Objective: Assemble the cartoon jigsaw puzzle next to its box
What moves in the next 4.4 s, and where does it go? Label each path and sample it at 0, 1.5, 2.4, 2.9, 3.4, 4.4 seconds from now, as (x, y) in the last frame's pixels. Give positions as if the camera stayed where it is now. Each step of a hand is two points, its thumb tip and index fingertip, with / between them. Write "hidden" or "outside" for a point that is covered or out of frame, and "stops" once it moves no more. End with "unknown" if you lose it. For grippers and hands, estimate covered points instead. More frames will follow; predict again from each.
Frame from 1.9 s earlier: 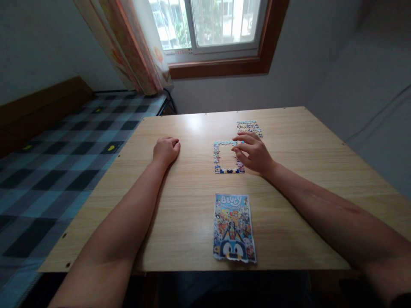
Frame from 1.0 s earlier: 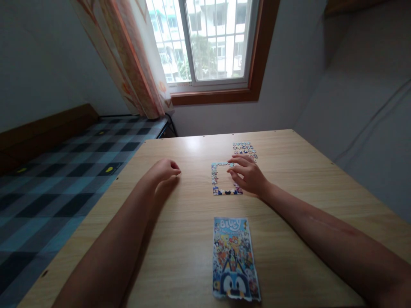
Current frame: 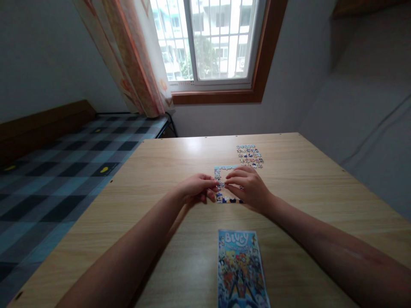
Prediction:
left hand: (221, 184)/(216, 188) (215, 188)/(214, 186) (217, 196)/(219, 186) (219, 185)/(215, 168) (221, 187)/(216, 172) (215, 181)/(212, 169)
right hand: (225, 186)/(225, 187) (222, 192)/(222, 194) (221, 195)/(219, 197) (236, 173)/(233, 174) (232, 180)/(233, 166) (234, 175)/(236, 163)

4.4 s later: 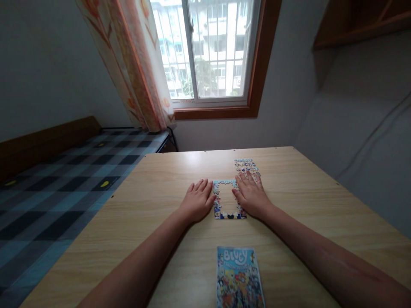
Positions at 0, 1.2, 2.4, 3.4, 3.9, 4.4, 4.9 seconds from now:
left hand: (215, 196)/(212, 183) (216, 189)/(211, 178) (197, 177)/(188, 170) (162, 171)/(151, 169) (185, 165)/(175, 162) (191, 165)/(182, 159) (189, 165)/(184, 159)
right hand: (233, 190)/(235, 177) (233, 190)/(235, 177) (267, 172)/(268, 163) (285, 166)/(288, 162) (274, 161)/(279, 156) (269, 157)/(269, 154) (243, 176)/(241, 178)

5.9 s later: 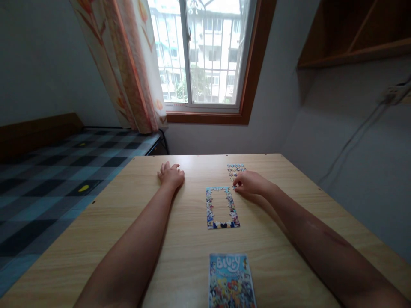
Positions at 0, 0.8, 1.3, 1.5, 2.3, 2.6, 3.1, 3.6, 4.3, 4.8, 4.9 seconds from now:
light blue jigsaw piece: (234, 186) (231, 193) (227, 203) (226, 204) (224, 214) (224, 219) stops
right hand: (238, 189)/(235, 188) (233, 196)/(228, 193) (231, 206)/(225, 207) (230, 205)/(220, 206) (225, 212)/(222, 210) (224, 218)/(222, 215) (227, 218)/(225, 216) (227, 228)/(223, 215) (228, 227)/(223, 220) (226, 218)/(224, 214) (226, 220)/(226, 216)

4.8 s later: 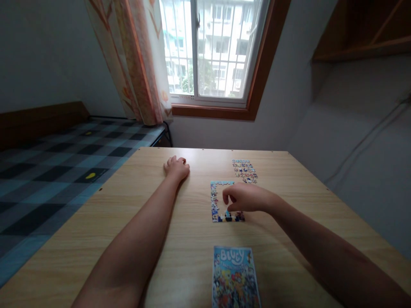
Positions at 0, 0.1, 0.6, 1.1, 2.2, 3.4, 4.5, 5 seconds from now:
right hand: (230, 212)/(228, 207) (230, 214)/(230, 210) (230, 212)/(231, 210) (230, 217)/(228, 210) (264, 164)/(261, 159) (260, 165)/(257, 161) (251, 179)/(248, 180) (251, 180)/(248, 181)

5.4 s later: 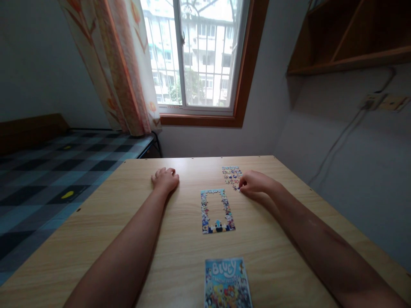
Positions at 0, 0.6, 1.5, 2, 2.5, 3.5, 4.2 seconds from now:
dark blue patterned jigsaw piece: (240, 188) (242, 198) (217, 213) (217, 213) (217, 219) (212, 222) (212, 224)
left hand: (176, 175)/(174, 172) (176, 175)/(174, 173) (189, 195)/(189, 190) (214, 218)/(217, 210) (216, 222)/(217, 220) (208, 225)/(212, 222) (209, 223)/(211, 214)
right hand: (243, 190)/(240, 191) (245, 200)/(244, 199) (221, 214)/(216, 217) (222, 211)/(217, 204) (219, 217)/(214, 207) (223, 215)/(221, 219) (220, 228)/(215, 230)

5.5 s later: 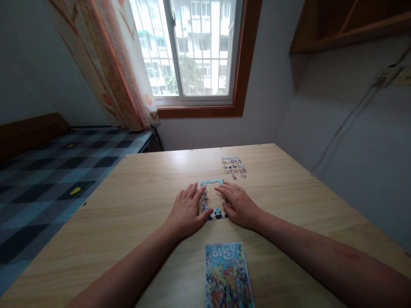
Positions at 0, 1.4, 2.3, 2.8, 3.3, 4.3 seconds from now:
dark navy jigsaw piece: (232, 167) (232, 167) (230, 165) (230, 164) (227, 160) (221, 210)
right hand: (226, 204)/(215, 191) (232, 162)/(230, 161) (229, 164)/(231, 167) (228, 167)/(230, 167) (227, 160)/(230, 160) (224, 211)/(223, 211)

